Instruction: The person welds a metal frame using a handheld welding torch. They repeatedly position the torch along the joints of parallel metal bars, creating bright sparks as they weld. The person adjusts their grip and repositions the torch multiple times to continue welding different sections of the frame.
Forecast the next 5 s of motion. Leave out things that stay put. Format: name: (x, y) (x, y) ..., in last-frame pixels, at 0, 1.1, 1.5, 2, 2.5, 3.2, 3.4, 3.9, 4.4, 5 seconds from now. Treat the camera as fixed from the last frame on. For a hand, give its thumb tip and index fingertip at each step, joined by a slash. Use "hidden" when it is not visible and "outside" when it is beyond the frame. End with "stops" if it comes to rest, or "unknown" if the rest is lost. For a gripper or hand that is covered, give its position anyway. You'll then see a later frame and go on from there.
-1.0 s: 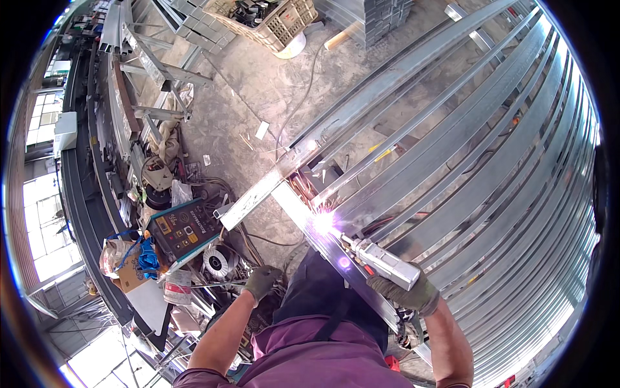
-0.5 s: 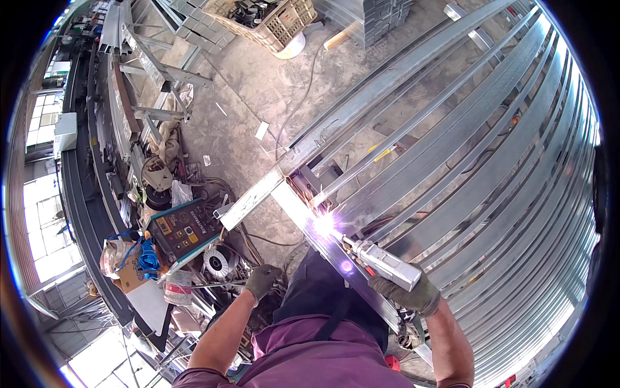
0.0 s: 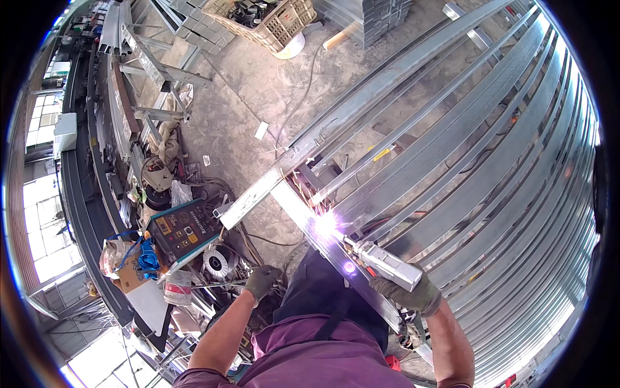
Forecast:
silver handheld welding torch: (389, 266) (392, 268) (393, 270) (394, 272) (395, 273) (396, 275) (396, 276) (398, 278) (415, 297) (271, 274)
left hand: (279, 273)/(279, 273) (280, 273)/(280, 274) (281, 272)/(280, 274) (281, 271)/(280, 272) (282, 271)/(280, 273) (282, 272)/(281, 273) (282, 272)/(281, 273) (283, 272)/(280, 273) (320, 292)/(315, 275) (327, 329)/(338, 316)
right hand: (374, 289)/(374, 270) (377, 292)/(378, 273) (378, 294)/(379, 274) (380, 295)/(382, 276) (381, 296)/(382, 278) (383, 299)/(384, 281) (384, 299)/(385, 282) (386, 301)/(388, 286) (393, 311)/(401, 300) (284, 302)/(290, 271)

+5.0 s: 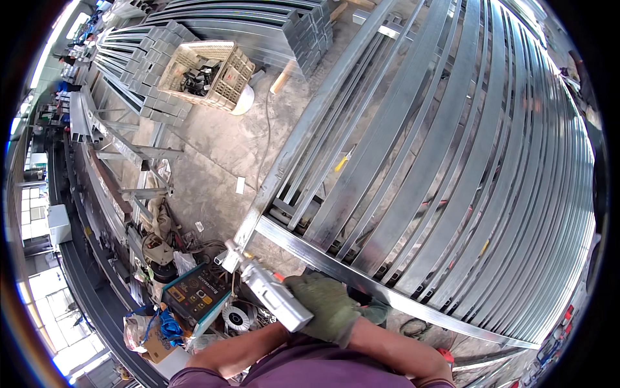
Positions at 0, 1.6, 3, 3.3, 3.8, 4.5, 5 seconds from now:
silver handheld welding torch: (272, 293) (375, 249) (217, 243) (205, 226) (204, 203) (214, 198) (215, 196)
left hand: (344, 333)/(352, 319) (237, 211)/(236, 216) (270, 265)/(276, 264) (237, 239)/(240, 242) (233, 214)/(233, 221) (230, 205)/(230, 209) (231, 203)/(231, 210)
right hand: (291, 314)/(288, 287) (373, 274)/(365, 258) (277, 294)/(282, 267) (349, 301)/(359, 287) (373, 298)/(378, 294) (401, 291)/(402, 298) (402, 289)/(402, 295)

